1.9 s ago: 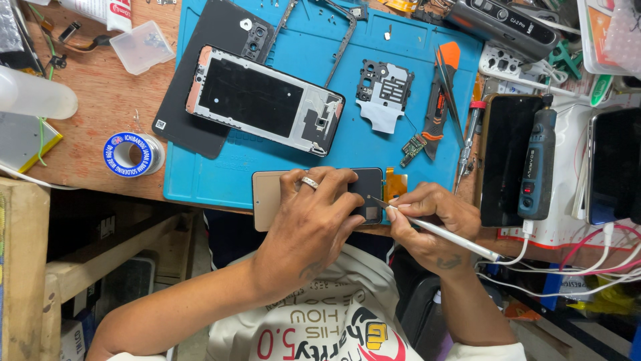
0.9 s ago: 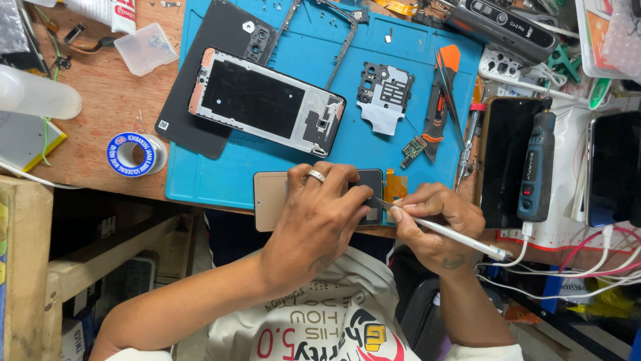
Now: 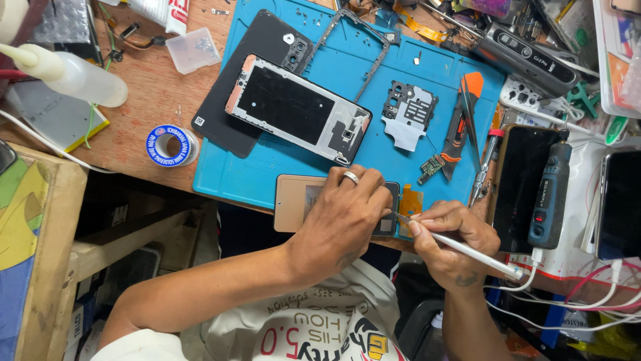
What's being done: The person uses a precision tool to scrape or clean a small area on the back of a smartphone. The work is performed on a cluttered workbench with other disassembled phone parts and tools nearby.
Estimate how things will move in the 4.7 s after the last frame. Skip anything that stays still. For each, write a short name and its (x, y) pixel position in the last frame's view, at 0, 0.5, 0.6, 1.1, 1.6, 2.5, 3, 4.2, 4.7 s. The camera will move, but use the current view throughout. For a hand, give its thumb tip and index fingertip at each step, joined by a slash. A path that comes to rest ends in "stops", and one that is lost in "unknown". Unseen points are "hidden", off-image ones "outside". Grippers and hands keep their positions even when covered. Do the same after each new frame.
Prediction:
silver precision knife: (461, 247) (456, 270) (437, 287) (431, 272) (431, 270) (431, 270) (431, 269) (454, 265) (452, 262)
left hand: (380, 214)/(380, 207) (378, 227)/(379, 200) (380, 238)/(380, 200) (378, 242)/(379, 201) (378, 242)/(378, 200) (379, 241)/(378, 202) (379, 242)/(378, 202) (388, 218)/(389, 207) (381, 211)/(379, 206)
right hand: (414, 222)/(424, 227) (414, 229)/(430, 234) (403, 241)/(418, 245) (400, 228)/(414, 237) (401, 228)/(415, 237) (399, 228)/(414, 238) (399, 228)/(415, 238) (417, 228)/(429, 233) (417, 229)/(430, 233)

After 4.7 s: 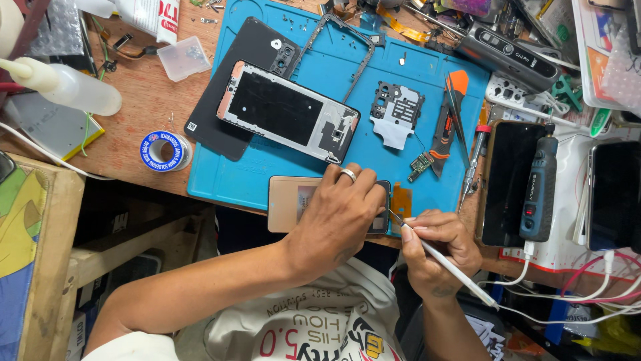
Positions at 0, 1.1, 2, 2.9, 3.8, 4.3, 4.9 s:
silver precision knife: (443, 260) (419, 266) (419, 261) (419, 262) (420, 262) (420, 259) (430, 259)
right hand: (408, 228)/(420, 232) (389, 228)/(402, 237) (389, 224)/(404, 233) (389, 224)/(402, 231) (389, 225)/(402, 232) (391, 225)/(402, 230) (398, 228)/(410, 232)

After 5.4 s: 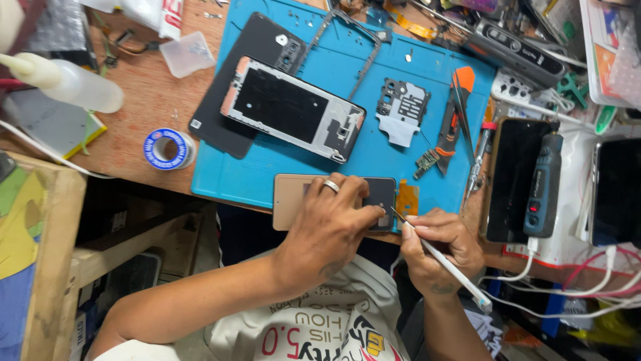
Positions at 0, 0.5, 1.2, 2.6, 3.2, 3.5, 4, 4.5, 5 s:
silver precision knife: (442, 260) (427, 261) (424, 261) (424, 261) (429, 259) stops
right hand: (408, 225)/(420, 230) (398, 225)/(413, 231) (395, 224)/(408, 230) (395, 225)/(407, 230) (396, 223)/(409, 230) stops

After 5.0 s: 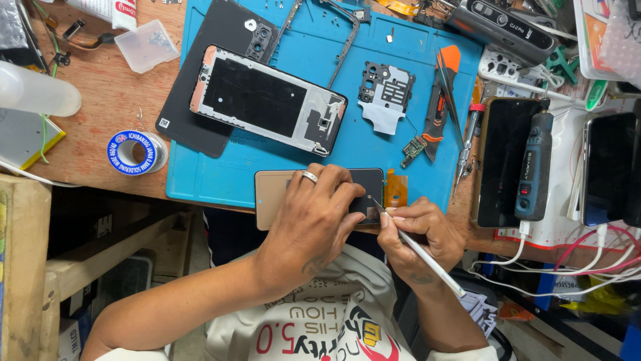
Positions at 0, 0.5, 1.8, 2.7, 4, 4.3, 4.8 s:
left hand: (357, 217)/(359, 192) (357, 218)/(359, 191) (361, 236)/(356, 197) (359, 232)/(357, 195) (361, 225)/(359, 192) stops

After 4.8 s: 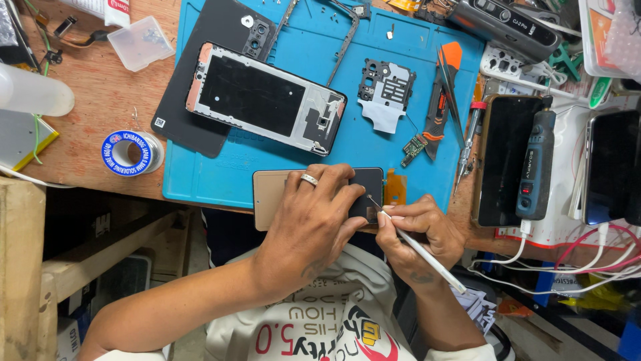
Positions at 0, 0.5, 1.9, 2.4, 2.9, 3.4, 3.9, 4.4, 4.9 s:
left hand: (360, 224)/(358, 190) (360, 224)/(358, 190) (360, 225)/(359, 190) (360, 225)/(359, 190) (362, 224)/(368, 192) (361, 227)/(359, 210) (360, 227)/(357, 203) stops
right hand: (381, 214)/(397, 222) (382, 213)/(397, 221) (382, 213)/(397, 222) (383, 213)/(397, 222) (395, 211)/(410, 221) (385, 212)/(402, 220) stops

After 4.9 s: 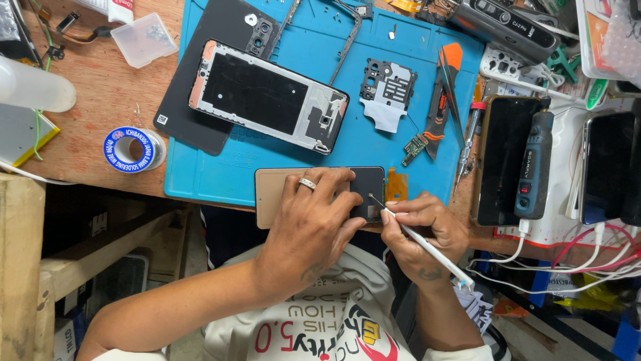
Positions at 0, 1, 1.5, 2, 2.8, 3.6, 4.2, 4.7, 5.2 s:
silver precision knife: (423, 243) (434, 243) (423, 242) (422, 243) (423, 243) (436, 239) (424, 241) stops
left hand: (361, 224)/(356, 201) (362, 224)/(367, 186) (358, 223)/(359, 196) (359, 223)/(357, 199) (360, 222)/(357, 197) (357, 204)/(363, 200) (355, 189)/(348, 186) (349, 198)/(350, 189) (351, 197)/(350, 189)
right hand: (385, 211)/(401, 217) (396, 211)/(410, 218) (387, 211)/(401, 217) (385, 211)/(401, 220) (385, 211)/(399, 218) (401, 208)/(414, 215) (389, 212)/(405, 218) (384, 210)/(399, 218) (384, 210)/(398, 218)

